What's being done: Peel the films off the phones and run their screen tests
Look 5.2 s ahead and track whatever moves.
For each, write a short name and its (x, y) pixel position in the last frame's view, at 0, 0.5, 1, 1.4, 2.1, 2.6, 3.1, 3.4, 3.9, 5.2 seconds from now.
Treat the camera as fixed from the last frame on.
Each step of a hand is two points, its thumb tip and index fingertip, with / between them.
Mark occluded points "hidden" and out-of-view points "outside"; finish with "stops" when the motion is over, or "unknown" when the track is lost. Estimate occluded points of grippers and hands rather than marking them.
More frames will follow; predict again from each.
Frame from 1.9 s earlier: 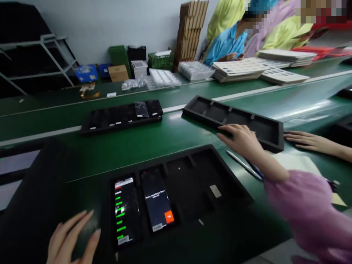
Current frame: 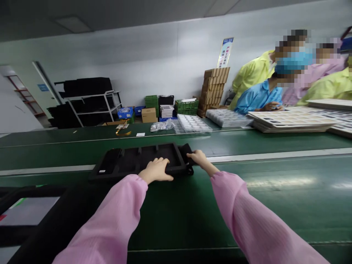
black foam tray: (140, 162) (141, 160) (141, 154) (153, 160) (148, 175) stops
black phone with white label: (186, 153) (176, 157) stops
black phone in shiny plastic film: hidden hidden hidden (183, 133) (156, 162) stops
left hand: (165, 165)/(162, 160) (156, 170)/(153, 165) (154, 159)/(151, 153) (174, 175)/(172, 167) outside outside unknown
right hand: (185, 152)/(189, 151) (176, 149)/(178, 148) unknown

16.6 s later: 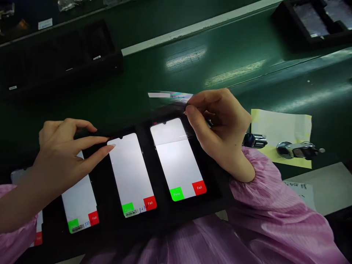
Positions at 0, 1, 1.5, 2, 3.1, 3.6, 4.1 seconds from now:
clear screen film with barcode label: (172, 114) (196, 148) stops
clear screen film with barcode label: (132, 175) (132, 175) (132, 175) (131, 175) (125, 145) (134, 170) (134, 170)
clear screen film with barcode label: (80, 199) (80, 199) (80, 199) (80, 199) (80, 199) (80, 199) (95, 188)
left hand: (106, 144)/(104, 142) outside unknown

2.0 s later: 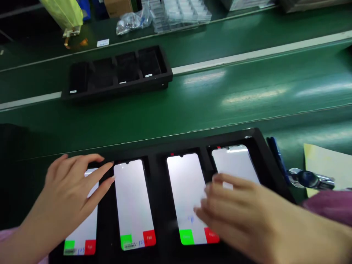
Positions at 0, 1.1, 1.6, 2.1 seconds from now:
clear screen film with barcode label: (191, 199) (184, 164) (190, 193) (190, 193)
right hand: (207, 210)/(208, 215) (209, 175)/(208, 177) unknown

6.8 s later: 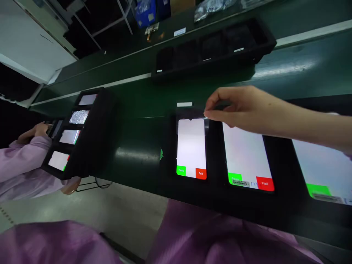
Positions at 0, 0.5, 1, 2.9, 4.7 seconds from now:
clear screen film with barcode label: (191, 121) (191, 130) (189, 124) (206, 132) (206, 132)
right hand: (203, 114)/(206, 114) (204, 129)/(209, 132) (207, 114)/(208, 118) outside unknown

